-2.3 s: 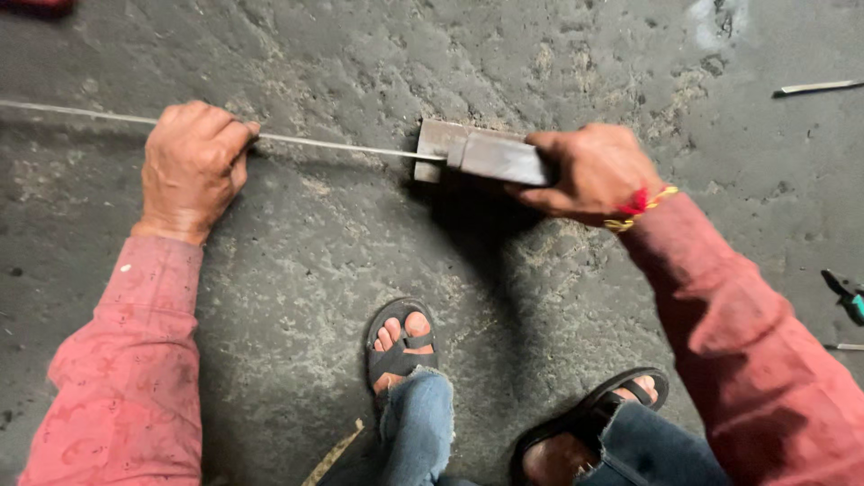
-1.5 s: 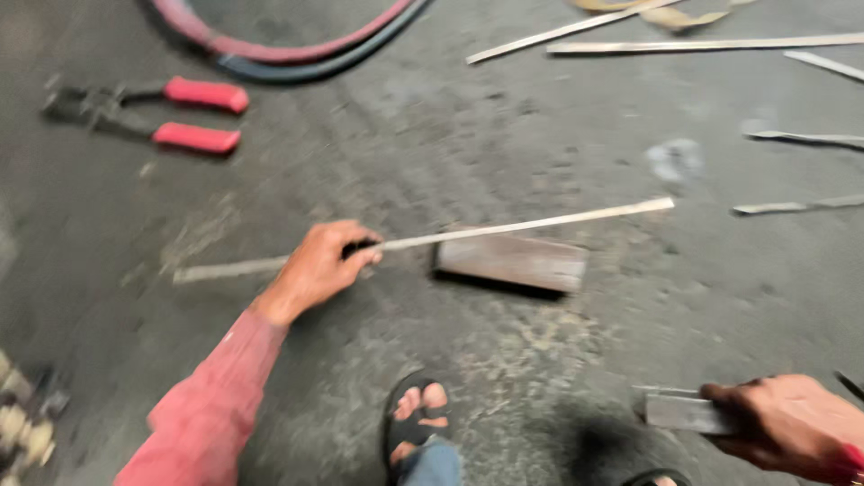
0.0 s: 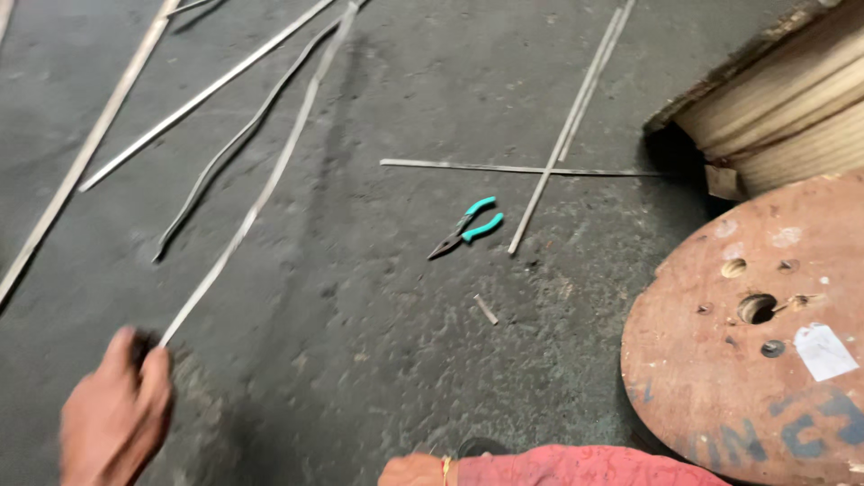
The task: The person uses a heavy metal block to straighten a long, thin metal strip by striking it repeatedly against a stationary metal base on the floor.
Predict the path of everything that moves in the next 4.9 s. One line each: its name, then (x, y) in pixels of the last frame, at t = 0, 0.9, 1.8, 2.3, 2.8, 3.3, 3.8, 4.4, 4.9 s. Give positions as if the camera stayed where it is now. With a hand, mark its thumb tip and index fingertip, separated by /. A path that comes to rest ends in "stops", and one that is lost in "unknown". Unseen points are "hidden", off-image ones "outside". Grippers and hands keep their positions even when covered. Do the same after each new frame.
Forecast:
long thin metal strip: (277, 173) (217, 457) (254, 399) outside outside outside outside outside outside
left hand: (159, 349)/(145, 342) outside outside outside outside outside outside outside outside
right hand: outside outside outside outside outside outside outside outside outside/(104, 479)

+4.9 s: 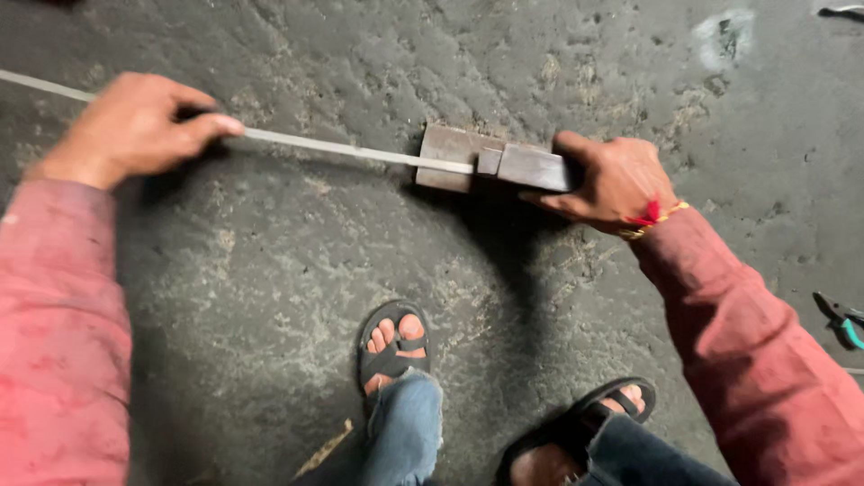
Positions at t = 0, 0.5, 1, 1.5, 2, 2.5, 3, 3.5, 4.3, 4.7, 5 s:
heavy stepped metal block: (529, 167) (499, 165) (504, 176) (507, 170) (464, 172) (585, 146) (445, 145) (460, 148) (550, 114) (491, 163) (496, 164)
long thin metal strip: (283, 138) (384, 142) (446, 184) (516, 195) (459, 177) (504, 164) (503, 166) (485, 165) (393, 151) (383, 152) (376, 151)
left hand: (246, 131)/(226, 116) (348, 137)/(324, 119) (383, 158)/(355, 147) (341, 135)/(318, 133) (289, 142)/(262, 127) (311, 140)/(325, 131) (302, 148)/(313, 140) (270, 145)/(288, 130) (188, 131)/(201, 117) (168, 129)/(181, 116) (231, 144)/(245, 120)
right hand: (532, 202)/(559, 162) (500, 195)/(520, 157) (521, 210)/(559, 176) (516, 200)/(541, 167) (493, 209)/(504, 159) (569, 176)/(601, 144) (462, 178)/(475, 135) (476, 182)/(497, 142) (545, 168)/(568, 116) (497, 193)/(512, 155) (502, 195)/(513, 153)

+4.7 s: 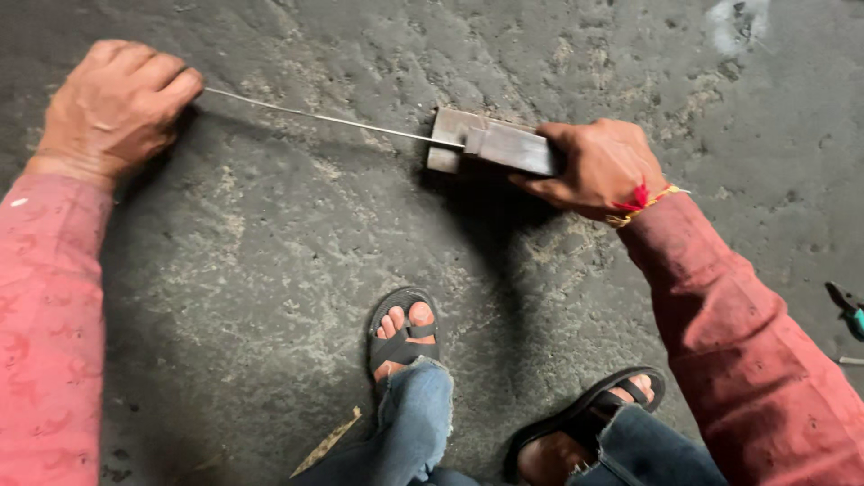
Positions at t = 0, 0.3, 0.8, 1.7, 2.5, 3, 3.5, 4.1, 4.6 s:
heavy stepped metal block: (513, 149) (518, 150) (562, 112) (665, 111) (594, 132) (635, 97) (488, 137) (522, 130) (619, 85)
long thin metal strip: (398, 132) (391, 131) (318, 108) (362, 86) (271, 93) (305, 108) (381, 114) (320, 105) (319, 98)
left hand: (175, 98)/(189, 84) (240, 117)/(255, 91) (241, 111)/(265, 87) (171, 99)/(187, 72) (415, 133)/(401, 154) (274, 109)/(269, 88) (356, 118)/(355, 102) (306, 104)/(306, 92) (299, 97)/(291, 86)
right hand: (517, 181)/(535, 141) (523, 183)/(536, 139) (563, 164)/(583, 118) (658, 157)/(686, 112) (589, 166)/(624, 143) (613, 143)/(663, 112) (499, 164)/(515, 124) (536, 157)/(561, 119) (613, 139)/(670, 107)

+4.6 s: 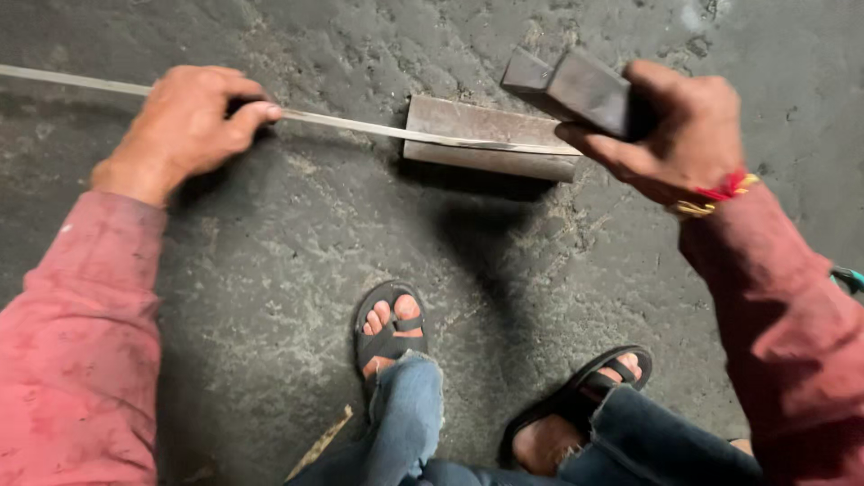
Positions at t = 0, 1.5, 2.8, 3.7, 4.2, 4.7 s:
heavy stepped metal block: (578, 92) (545, 100) (507, 142) (549, 105) (483, 142) (541, 99)
long thin metal strip: (290, 115) (303, 110) (299, 114) (294, 119) (340, 121) (374, 132)
left hand: (270, 115)/(261, 104) (306, 125)/(315, 119) (259, 133)/(272, 120) (305, 142)/(317, 128) (305, 131)/(298, 118) (304, 140)/(312, 122)
right hand: (576, 142)/(625, 111) (558, 150)/(600, 110) (520, 169)/(536, 125) (555, 158)/(592, 113) (493, 174)/(516, 146) (539, 149)/(579, 110)

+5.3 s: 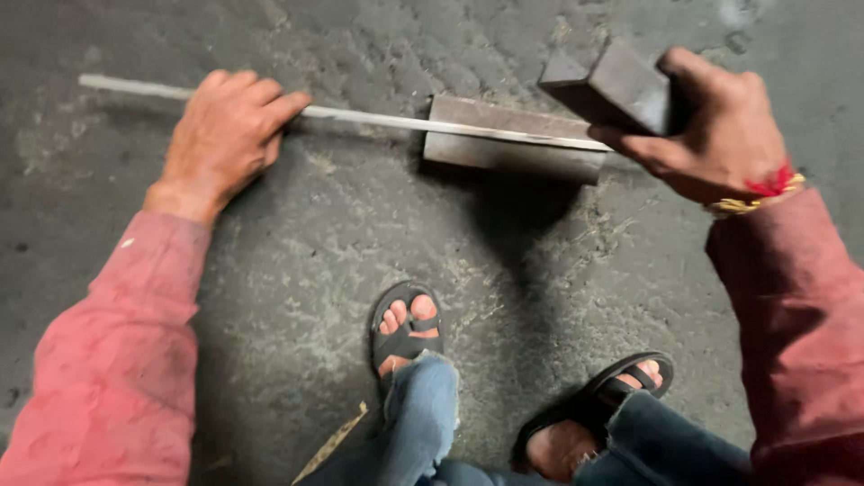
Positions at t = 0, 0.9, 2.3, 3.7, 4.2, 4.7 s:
heavy stepped metal block: (616, 90) (660, 78) (581, 107) (658, 311) (617, 300) (630, 297)
long thin metal strip: (378, 119) (320, 104) (327, 108) (553, 145) (584, 166) (633, 121)
left hand: (278, 123)/(301, 100) (164, 108)/(184, 86) (239, 110)/(259, 86) (376, 123)/(384, 105) (368, 199)/(343, 168) (353, 95)/(339, 96)
right hand: (617, 135)/(649, 81) (645, 135)/(680, 76) (583, 152)/(613, 95) (693, 333)/(682, 296) (622, 332)/(633, 301) (627, 325)/(655, 300)

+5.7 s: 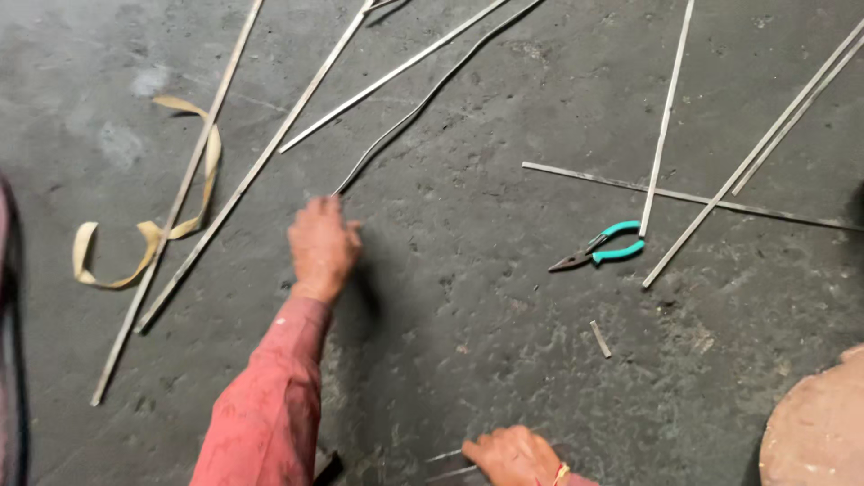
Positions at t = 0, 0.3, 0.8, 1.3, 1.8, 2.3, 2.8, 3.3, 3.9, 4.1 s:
heavy stepped metal block: (456, 467) (481, 464) outside (470, 466) (329, 485) outside outside outside outside outside
wavy thin metal strip: (432, 94) (419, 109) (308, 302) (266, 404) outside outside outside outside outside outside
left hand: (356, 225)/(335, 196) (324, 228)/(311, 221) (198, 460)/(204, 463) unknown
right hand: (483, 462)/(477, 452) (473, 475)/(471, 468) outside/(473, 467) (497, 485)/(479, 438) outside/(344, 460) outside outside outside outside outside

